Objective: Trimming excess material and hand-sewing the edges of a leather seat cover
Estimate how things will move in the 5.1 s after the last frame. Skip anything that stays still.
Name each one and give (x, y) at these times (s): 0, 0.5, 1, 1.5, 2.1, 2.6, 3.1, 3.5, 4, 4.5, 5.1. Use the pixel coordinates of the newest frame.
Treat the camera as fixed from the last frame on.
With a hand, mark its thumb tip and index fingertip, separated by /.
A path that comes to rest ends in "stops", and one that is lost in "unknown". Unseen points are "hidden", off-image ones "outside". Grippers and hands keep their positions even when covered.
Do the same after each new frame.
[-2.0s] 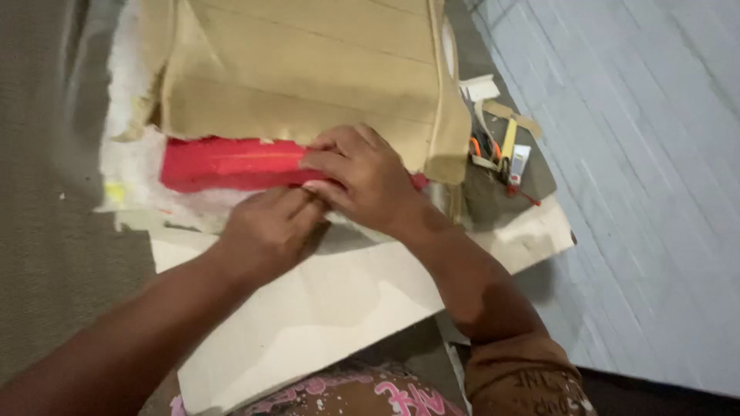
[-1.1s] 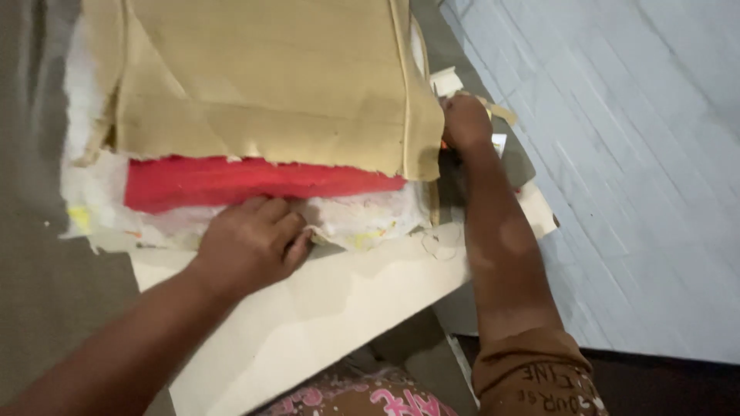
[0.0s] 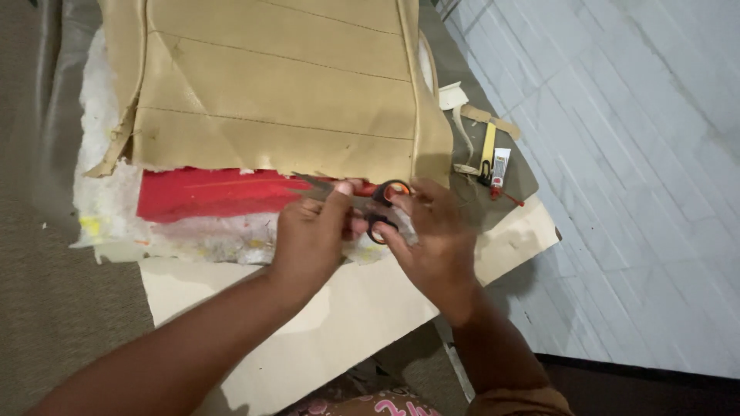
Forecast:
black and orange scissors: (356, 202) (474, 153) (457, 177) (451, 216) (440, 226) (417, 211) (391, 205) (413, 208) (441, 232) (447, 196) (447, 211)
left hand: (348, 181)/(363, 200) (383, 180)/(386, 175) (420, 168)/(422, 195) (403, 189)/(400, 202) (382, 198)/(384, 211) (381, 208)/(384, 221) (387, 222)/(387, 232) (391, 229)/(397, 233) (401, 236)/(402, 253) (357, 199)/(367, 203) (368, 196)/(371, 207)
right hand: (377, 221)/(394, 197) (455, 184)/(464, 186) (451, 190)/(446, 197) (459, 268)/(443, 249) (454, 267)/(455, 257) (446, 243)/(449, 231) (409, 231)/(429, 224) (421, 242)/(419, 217) (411, 251)/(428, 243) (446, 240)/(459, 204) (453, 237)/(482, 212)

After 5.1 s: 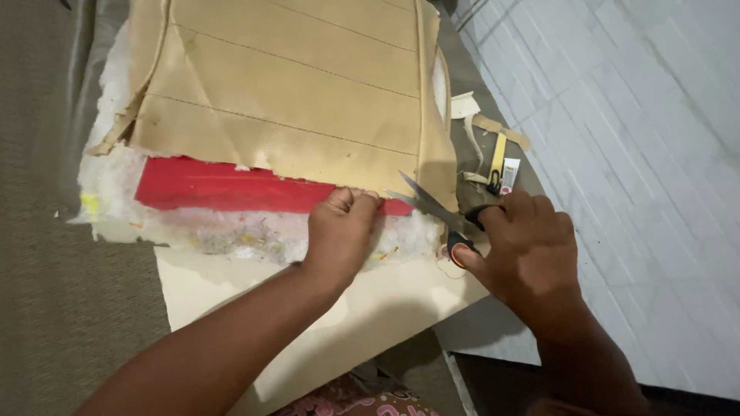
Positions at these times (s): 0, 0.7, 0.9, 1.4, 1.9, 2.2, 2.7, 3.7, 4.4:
black and orange scissors: (451, 218) (418, 206) (409, 201) (398, 197) (392, 196) (382, 195) (377, 191) (368, 183) (345, 182)
left hand: (373, 199)/(376, 211) (374, 203)/(371, 215) (368, 201)/(367, 209) (366, 198)/(364, 205) (366, 198)/(364, 206) (369, 199)/(367, 205) (375, 199)/(374, 207) (326, 181)/(324, 200) (323, 187)/(316, 200)
right hand: (457, 245)/(487, 222) (433, 230)/(453, 210) (423, 216)/(454, 210) (419, 216)/(443, 207) (414, 210)/(439, 203) (405, 205)/(431, 203) (393, 206)/(425, 200) (390, 196)/(425, 198) (371, 203)/(396, 192)

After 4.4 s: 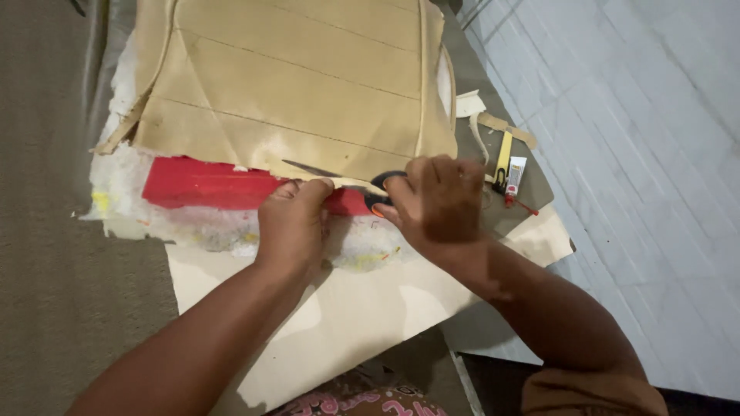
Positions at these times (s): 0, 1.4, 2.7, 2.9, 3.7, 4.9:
black and orange scissors: (349, 180) (299, 170) (250, 157) (245, 157) (221, 146) (196, 147)
long tan leather offcut strip: (338, 183) (312, 190) (268, 168) (264, 175) (211, 149) (214, 155)
left hand: (328, 185)/(321, 198) (340, 204)/(323, 218) (257, 172)/(256, 185) (264, 184)/(257, 201) (167, 136)/(194, 172) (189, 163)/(181, 189)
right hand: (375, 201)/(400, 190) (357, 163)/(361, 183) (312, 149)/(313, 163) (305, 143)/(310, 166) (286, 135)/(295, 160) (249, 146)/(278, 161)

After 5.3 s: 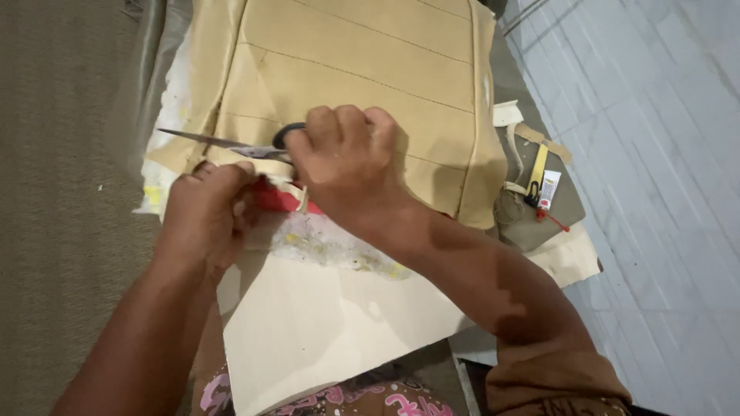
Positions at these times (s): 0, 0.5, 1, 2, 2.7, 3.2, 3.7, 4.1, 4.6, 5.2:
black and orange scissors: (247, 149) (237, 151) (280, 180) (339, 187) (281, 166) (238, 157) (226, 148) (227, 152) (210, 152) (336, 200)
tan leather seat cover: (353, 95) (352, 94) (351, 88) (357, 87) (362, 85) (358, 92) (359, 87) (360, 88) (363, 92) (366, 87)
long tan leather offcut strip: (268, 169) (267, 188) (237, 197) (241, 187) (242, 197) (248, 199) (248, 194) (260, 201) (253, 216) (304, 225)
left hand: (249, 167)/(234, 188) (257, 187)/(223, 212) (143, 126)/(185, 178) (185, 148)/(176, 165) (201, 153)/(194, 169) (209, 164)/(196, 184) (204, 150)/(200, 171) (218, 163)/(213, 172) (228, 185)/(224, 193) (332, 239)/(324, 231)
right hand: (303, 131)/(314, 155) (291, 133)/(299, 158) (305, 207)/(338, 167) (374, 210)/(396, 210) (300, 198)/(340, 203) (265, 194)/(312, 193) (260, 192)/(306, 194) (252, 192)/(296, 195) (240, 187)/(285, 190) (319, 275)/(320, 225)

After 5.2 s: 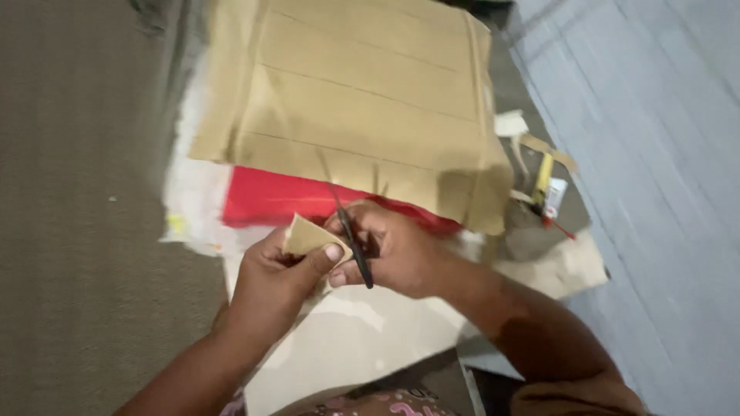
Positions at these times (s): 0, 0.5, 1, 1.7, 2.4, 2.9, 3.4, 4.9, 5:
black and orange scissors: (342, 215) (707, 132) (618, 164) (475, 280) (475, 266) (430, 290) (500, 243) (541, 163) (541, 160)
long tan leather offcut strip: (312, 240) (597, 146) (538, 159) stops
left hand: (338, 251)/(331, 244) (414, 270)/(421, 252) (431, 263)/(438, 248) (449, 227)/(454, 230) (444, 181)/(442, 209) (453, 188)/(447, 217) (460, 198)/(445, 227) (473, 263)/(485, 247) (469, 265)/(483, 247)
right hand: (326, 286)/(327, 238) (669, 136)/(668, 142) (579, 191)/(577, 188) (457, 309)/(394, 310) (460, 287)/(405, 289) (419, 321)/(359, 324) (485, 262)/(422, 264) (538, 188)/(557, 191) (548, 179)/(559, 185)

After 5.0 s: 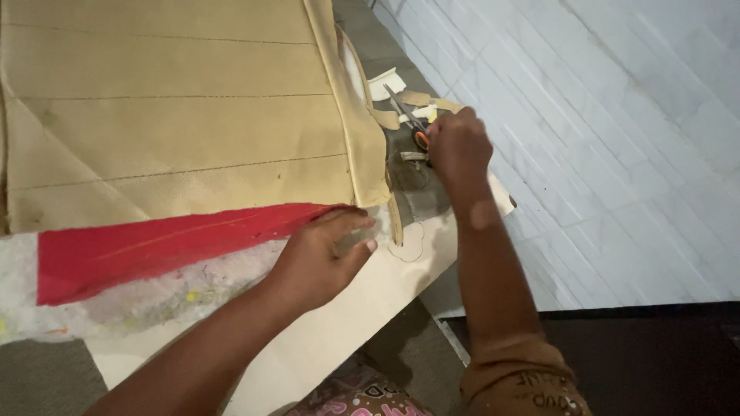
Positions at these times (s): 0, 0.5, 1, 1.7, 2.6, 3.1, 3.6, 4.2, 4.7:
needle with brown thread: (406, 242) (403, 239) (402, 263) (388, 271) (327, 296) (341, 287) (321, 280) (325, 285) (323, 279)
left hand: (364, 248)/(372, 225) (364, 247)/(372, 227) (410, 291)/(414, 291) (382, 339)/(385, 285) (256, 288)/(255, 284) (270, 187)/(291, 207) (288, 196)/(304, 215) (292, 205)/(307, 225) (272, 195)/(297, 213)
right hand: (429, 132)/(440, 135) (399, 129)/(399, 132) (468, 193)/(461, 199) (553, 108)/(542, 115) (278, 232)/(282, 203) (301, 203)/(299, 197) (331, 176)/(309, 171) (315, 194)/(305, 195) (320, 178)/(308, 183)

